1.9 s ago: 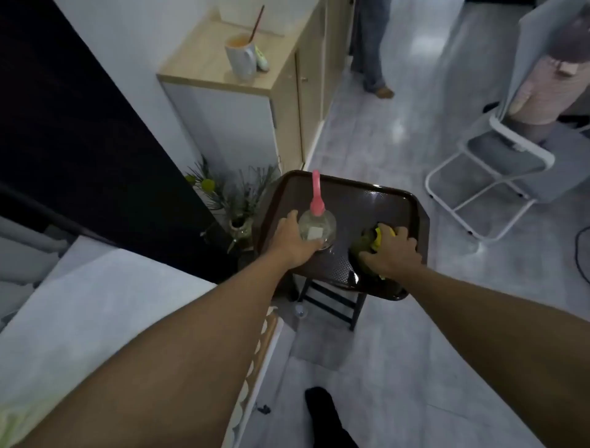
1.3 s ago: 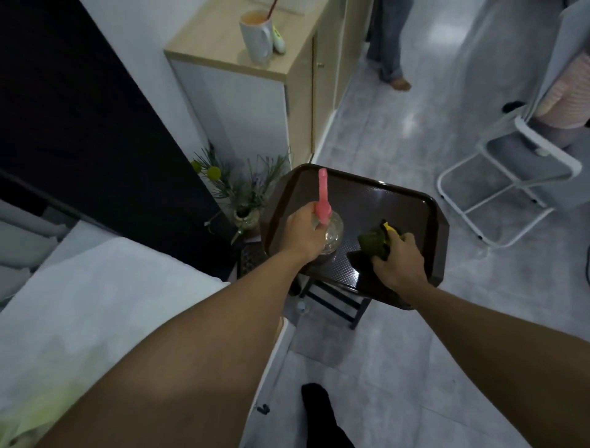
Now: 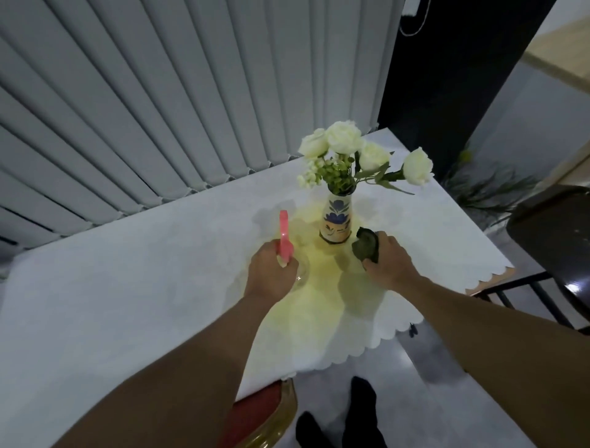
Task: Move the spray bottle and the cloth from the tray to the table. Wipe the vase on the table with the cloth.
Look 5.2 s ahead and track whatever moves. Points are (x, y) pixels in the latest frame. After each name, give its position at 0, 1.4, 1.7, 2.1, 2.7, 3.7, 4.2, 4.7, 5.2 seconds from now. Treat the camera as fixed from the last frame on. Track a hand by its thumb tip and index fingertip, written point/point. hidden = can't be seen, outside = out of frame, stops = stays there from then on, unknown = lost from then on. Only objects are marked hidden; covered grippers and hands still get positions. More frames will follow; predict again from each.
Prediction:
dark green and yellow cloth: (366, 246) (362, 197) (353, 216) (353, 215) (359, 228) (342, 236) (334, 208) (343, 234) (336, 217)
blue-patterned vase with white flowers: (340, 192) (335, 182) (333, 180) (335, 184) (342, 184) (322, 182) (314, 182) stops
left hand: (290, 260)/(292, 255) (350, 175)/(335, 179) (351, 172)/(336, 177) (353, 177)/(339, 187) (363, 176)/(349, 175) (342, 176)/(331, 183) (335, 173)/(315, 174) (342, 173)/(322, 182) (333, 177)/(321, 181)
right hand: (366, 262)/(372, 243) (356, 200)/(360, 197) (344, 224)/(347, 221) (346, 220)/(348, 218) (346, 236)/(351, 236) (332, 245)/(337, 245) (320, 215)/(331, 214) (327, 240)/(342, 247) (320, 222)/(333, 222)

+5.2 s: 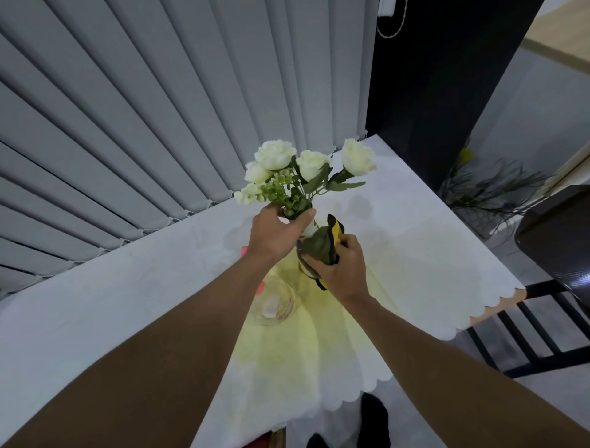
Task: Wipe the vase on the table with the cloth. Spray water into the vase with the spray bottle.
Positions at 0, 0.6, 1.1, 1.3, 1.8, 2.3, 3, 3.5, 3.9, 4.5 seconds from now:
clear spray bottle with pink nozzle: (268, 295) (268, 295) (268, 295) (268, 295) (268, 295) (268, 295) (268, 295) (268, 295) (268, 295) (282, 332)
dark green and yellow cloth: (322, 247) (321, 245) (329, 264) (327, 261) (328, 265) (325, 245) (347, 273) (351, 276) (353, 281) (357, 285)
blue-patterned vase with white flowers: (297, 212) (299, 214) (294, 217) (295, 219) (306, 220) (308, 216) (308, 229) stops
left hand: (311, 208)/(301, 211) (323, 208)/(300, 209) (313, 214)/(300, 216) (322, 215)/(296, 220) (322, 222)/(314, 224) (336, 215)/(312, 219) (331, 230)/(312, 226) (331, 255)/(306, 255) (280, 302)/(234, 299) (304, 279)/(302, 281)
right hand: (303, 255)/(319, 250) (302, 252)/(317, 247) (311, 272)/(329, 270) (309, 266)/(324, 263) (310, 273)/(332, 272) (304, 248)/(319, 248) (336, 277)/(353, 279) (344, 289)/(358, 277) (349, 295)/(363, 279) (351, 298)/(364, 285)

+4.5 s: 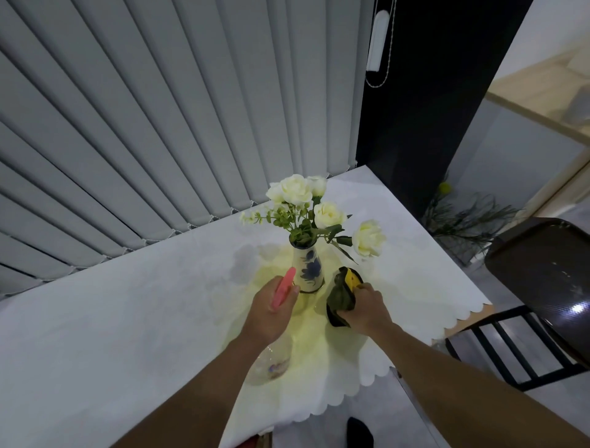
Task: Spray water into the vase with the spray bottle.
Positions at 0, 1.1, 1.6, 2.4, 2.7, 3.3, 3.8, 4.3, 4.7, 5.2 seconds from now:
clear spray bottle with pink nozzle: (275, 333) (279, 339) (281, 328) (280, 327) (277, 328) (276, 330) (278, 332) (276, 319) (254, 306) (257, 320)
blue-patterned vase with white flowers: (303, 239) (303, 235) (303, 225) (305, 227) (306, 228) (304, 231) stops
left hand: (296, 285)/(294, 287) (299, 273)/(297, 282) (298, 264)/(297, 257) (299, 265)/(297, 272) (295, 268)/(293, 274) (299, 268)/(296, 278) (301, 273)/(303, 279) (295, 268)/(295, 282) (261, 269)/(261, 273) (271, 313)/(232, 327)
right hand: (338, 308)/(350, 297) (296, 249)/(313, 234) (295, 236)/(302, 228) (292, 240)/(299, 227) (293, 239)/(304, 229) (289, 242)/(301, 230) (291, 246)/(303, 233) (295, 251)/(302, 237) stops

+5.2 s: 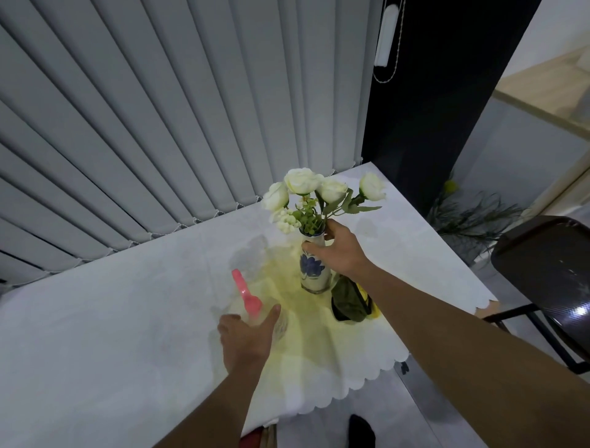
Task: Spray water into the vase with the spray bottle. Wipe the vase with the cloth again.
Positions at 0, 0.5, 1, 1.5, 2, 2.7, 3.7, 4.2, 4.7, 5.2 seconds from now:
dark green and yellow cloth: (352, 298) (352, 298) (351, 293) (326, 248) (335, 281) (324, 261) (336, 281) (332, 257) (343, 281) (325, 253)
blue-patterned vase with white flowers: (313, 228) (311, 227) (315, 223) (309, 217) (309, 221) (310, 221) (316, 225) (320, 228) (329, 231) (309, 227)
left hand: (277, 306)/(237, 319) (315, 277)/(302, 280) (326, 230)/(311, 227) (321, 221)/(309, 216) (327, 222)/(313, 223) (325, 218)/(317, 229) (331, 224)/(321, 224) (330, 227)/(327, 231) (348, 233)/(335, 233) (330, 226)/(317, 234)
right hand: (304, 244)/(313, 231) (314, 260)/(322, 245) (355, 298)/(352, 296) (317, 249)/(323, 234) (326, 293)/(338, 278) (317, 261)/(324, 253) (326, 288)/(338, 279) (320, 251)/(329, 244) (329, 292)/(341, 285) (311, 252)/(318, 246)

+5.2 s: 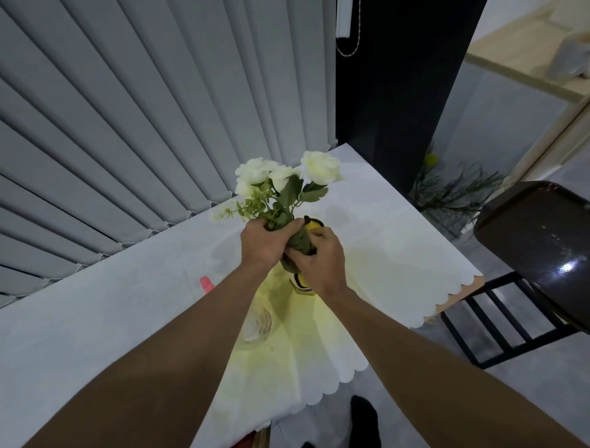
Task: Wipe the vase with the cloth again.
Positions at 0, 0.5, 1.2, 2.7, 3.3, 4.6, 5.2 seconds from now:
dark green and yellow cloth: (301, 248) (316, 280) (310, 267) (308, 255) (319, 277) (327, 279) (337, 288)
blue-patterned vase with white flowers: (280, 222) (293, 221) (295, 219) (298, 223) (301, 227) (289, 232) (289, 233)
left hand: (301, 219)/(290, 228) (309, 220)/(299, 223) (310, 221)/(305, 222) (309, 224)/(304, 223) (327, 228)/(310, 226) (314, 231)/(287, 222) (280, 329)/(255, 353)
right hand: (285, 248)/(293, 240) (305, 291)/(318, 282) (298, 273)/(314, 260) (293, 253)/(304, 241) (302, 280)/(316, 276) (320, 290)/(326, 284) (344, 297)/(340, 289)

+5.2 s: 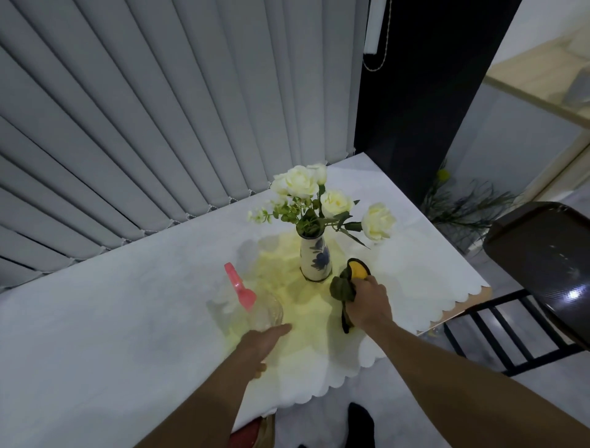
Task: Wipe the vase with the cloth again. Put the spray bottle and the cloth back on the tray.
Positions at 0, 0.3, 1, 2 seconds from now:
clear spray bottle with pink nozzle: (253, 303) (254, 303) (348, 288) outside
dark green and yellow cloth: (348, 287) (351, 291) (413, 286) outside
left hand: (293, 321)/(266, 342) (268, 289)/(246, 280) (365, 284)/(357, 277) outside
right hand: (354, 296)/(351, 289) (356, 300)/(354, 290) (418, 287)/(423, 286) outside

